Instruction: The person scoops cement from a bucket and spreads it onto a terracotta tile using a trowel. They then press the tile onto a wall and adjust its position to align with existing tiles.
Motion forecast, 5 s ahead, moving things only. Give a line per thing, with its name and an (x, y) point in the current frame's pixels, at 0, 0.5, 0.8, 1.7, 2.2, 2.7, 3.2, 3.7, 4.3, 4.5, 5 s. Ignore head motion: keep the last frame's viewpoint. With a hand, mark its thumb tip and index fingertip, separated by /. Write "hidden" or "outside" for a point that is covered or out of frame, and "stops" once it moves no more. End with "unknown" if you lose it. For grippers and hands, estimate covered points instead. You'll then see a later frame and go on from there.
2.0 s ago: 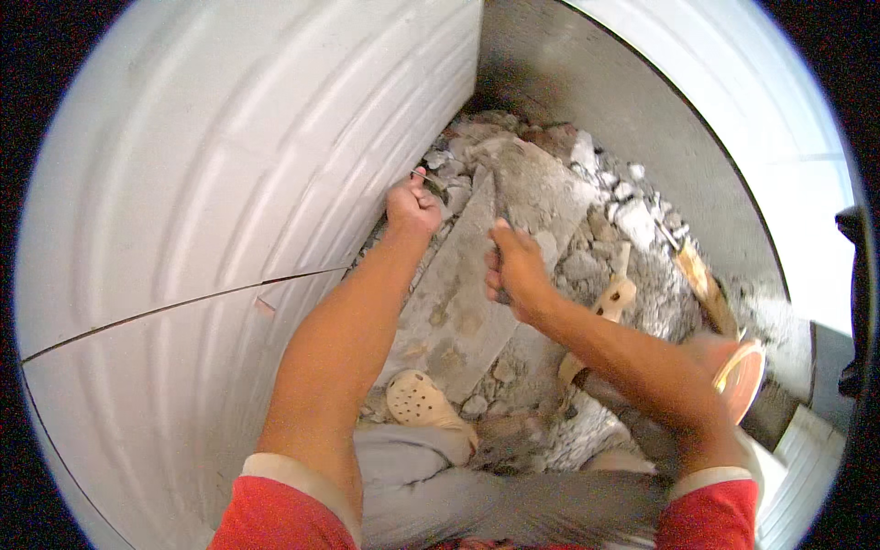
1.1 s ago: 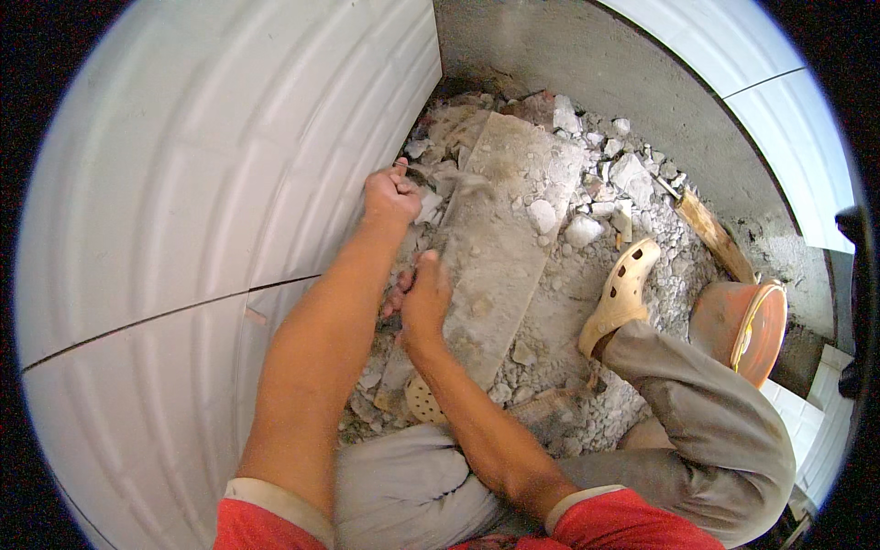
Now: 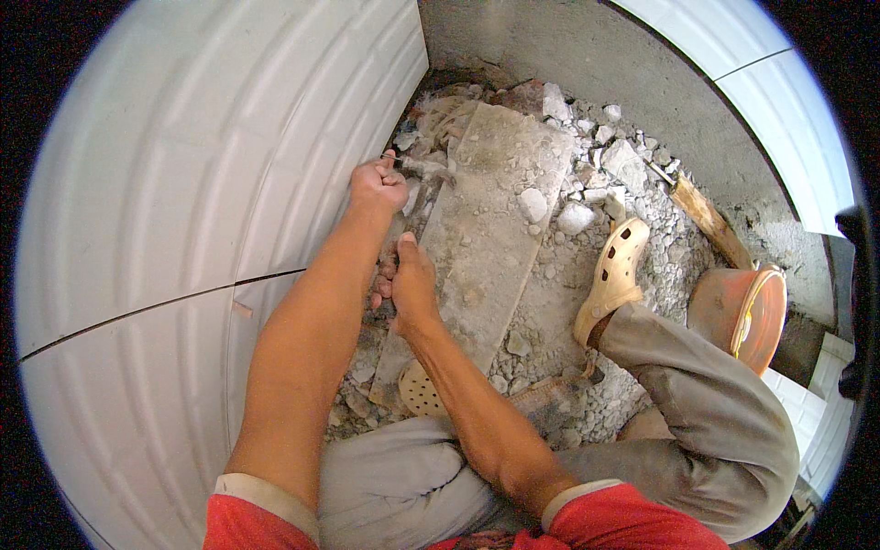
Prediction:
claw hammer: (415, 223) (434, 218) (414, 220) (459, 234) (406, 227) (426, 227) (412, 226) (426, 226) (405, 222) (413, 229) (395, 265)
white embossed ceramic tile: (337, 126) (335, 128) (335, 127) (334, 133) (334, 132) (332, 134) (333, 133) (333, 133) (332, 135) (343, 133) (372, 128)
right hand: (408, 232)/(390, 251) (430, 229)/(408, 244) (411, 229)/(392, 243) (426, 237)/(404, 249) (406, 227)/(384, 249) (410, 238)/(391, 255) (405, 236)/(388, 253) (402, 236)/(386, 251) (389, 236)/(377, 251) (406, 249)/(393, 268) (425, 296)/(443, 309)

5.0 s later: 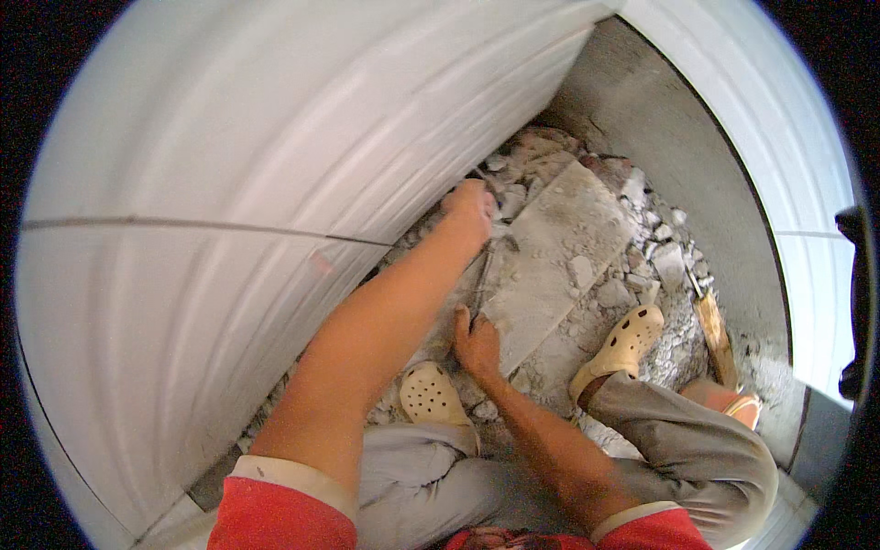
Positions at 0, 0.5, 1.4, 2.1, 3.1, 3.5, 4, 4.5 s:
white embossed ceramic tile: (474, 137) (474, 131) (466, 133) (459, 136) (458, 132) (457, 130) (472, 136) (474, 131)
left hand: (477, 183)/(480, 182) (469, 210)/(470, 213) (389, 246)/(392, 241) (393, 245)/(392, 241) (392, 244)/(391, 240) (392, 244)/(392, 240) (383, 253)/(387, 242) (380, 253)/(386, 241)
right hand: (460, 307)/(468, 325) (592, 177)/(602, 174) (577, 58)/(567, 64) (588, 40)/(576, 47) (587, 39)/(576, 48) (586, 39)/(575, 49) (581, 45)/(570, 50) (575, 43)/(566, 49)

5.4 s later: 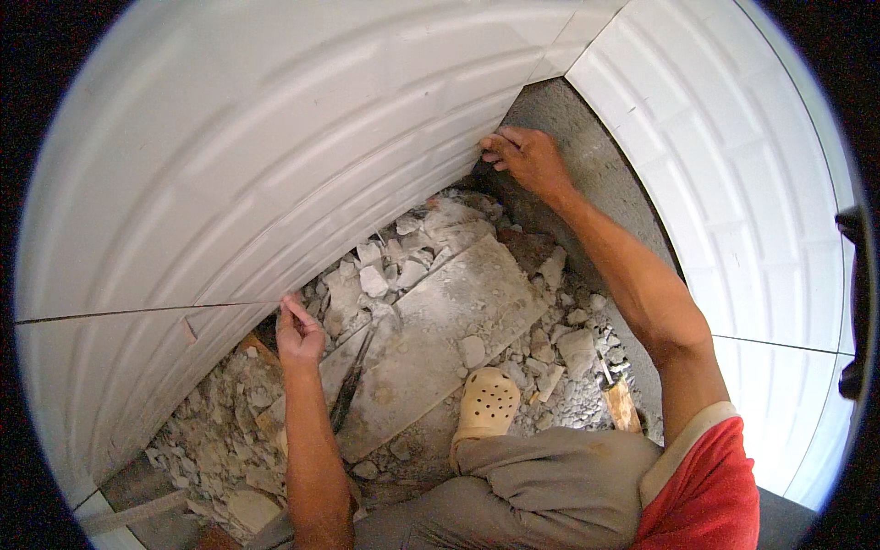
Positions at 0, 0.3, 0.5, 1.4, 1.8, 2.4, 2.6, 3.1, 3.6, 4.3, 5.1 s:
left hand: (281, 302)/(289, 290) (280, 301)/(289, 290) (280, 301)/(288, 290) (267, 300)/(280, 288) (285, 300)/(288, 293) (297, 290)/(296, 286) stops
right hand: (489, 139)/(484, 145) (486, 139)/(484, 144) (487, 139)/(485, 144) (472, 142)/(484, 152) (490, 136)/(484, 138) (503, 130)/(503, 135) (503, 130)/(502, 135) (502, 132)/(501, 138) stops

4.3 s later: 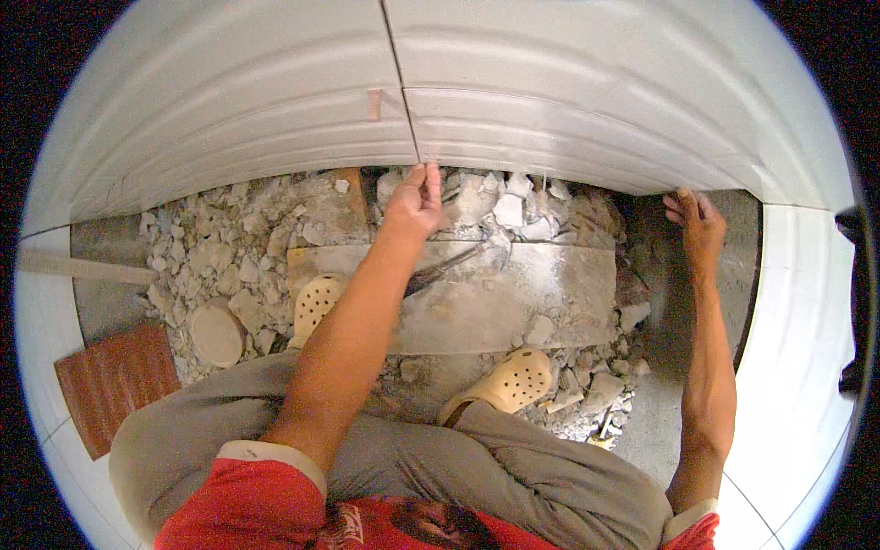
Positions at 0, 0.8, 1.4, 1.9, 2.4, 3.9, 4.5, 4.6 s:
white embossed ceramic tile: (567, 142) (554, 148) (552, 141) (552, 141) (564, 137) (613, 172) (627, 174) (627, 175)
left hand: (417, 164)/(419, 162) (416, 164)/(423, 160) (408, 164)/(413, 160) (411, 162)/(418, 161) (394, 159)/(402, 160) (489, 115)/(518, 88) (497, 119)/(519, 97) (498, 119)/(521, 97)
right hand: (685, 191)/(677, 194) (683, 190)/(674, 191) (691, 186)/(689, 187) (723, 181)/(724, 179) (724, 176)/(717, 172) (724, 161)/(712, 149) (728, 173)/(717, 169) (728, 175)/(717, 171)

